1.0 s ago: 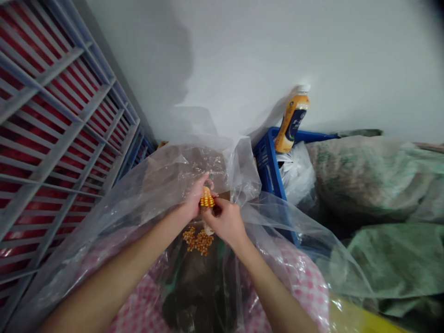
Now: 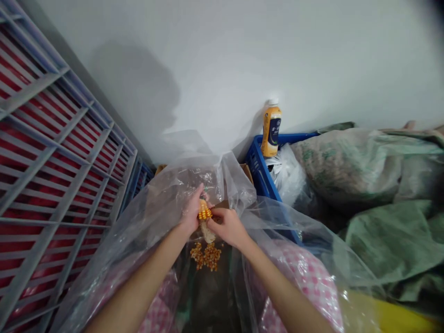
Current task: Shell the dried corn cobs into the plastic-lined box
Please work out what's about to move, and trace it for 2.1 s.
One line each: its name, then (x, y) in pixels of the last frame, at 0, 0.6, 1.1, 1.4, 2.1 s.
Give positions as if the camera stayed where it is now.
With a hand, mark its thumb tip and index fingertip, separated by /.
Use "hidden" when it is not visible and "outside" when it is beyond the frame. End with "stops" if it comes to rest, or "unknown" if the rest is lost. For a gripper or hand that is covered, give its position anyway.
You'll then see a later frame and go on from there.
partly shelled corn cob: (205, 219) (200, 225) (210, 238) (209, 225) (207, 222)
small green-handled pick tool: hidden (217, 223) (237, 194) hidden hidden
left hand: (205, 184)/(204, 195) (207, 190)/(203, 198) (222, 200)/(221, 209) (212, 193)/(213, 193) (209, 192)/(211, 189)
right hand: (209, 220)/(208, 226) (209, 223)/(206, 229) (229, 191)/(222, 202) (233, 200)/(229, 205) (218, 224)/(219, 238)

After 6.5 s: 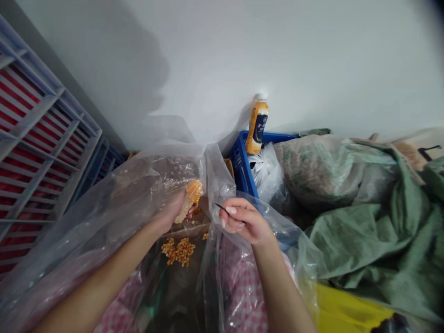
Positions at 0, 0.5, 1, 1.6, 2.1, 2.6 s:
partly shelled corn cob: hidden (185, 205) (107, 165) (98, 163) (106, 184) (115, 207)
small green-handled pick tool: (223, 209) (228, 201) (200, 201) (239, 203) (290, 206) hidden
clear plastic sheet: (180, 229) (180, 229) (173, 238) (168, 256) (166, 266) (164, 279)
right hand: (227, 209)/(223, 223) (225, 193)/(219, 204) (204, 204)/(201, 210) (251, 185)/(248, 186) (291, 212)/(290, 218) outside

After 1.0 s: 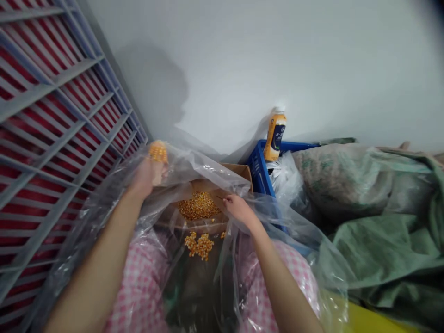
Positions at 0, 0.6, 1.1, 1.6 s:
partly shelled corn cob: (157, 161) (154, 159) (159, 173) (165, 190)
small green-handled pick tool: (222, 198) (258, 199) (306, 201) hidden
clear plastic sheet: (200, 225) (195, 239) (195, 246) (195, 254)
right hand: (226, 201)/(222, 206) (269, 186)/(266, 188) (307, 205)/(307, 213) outside

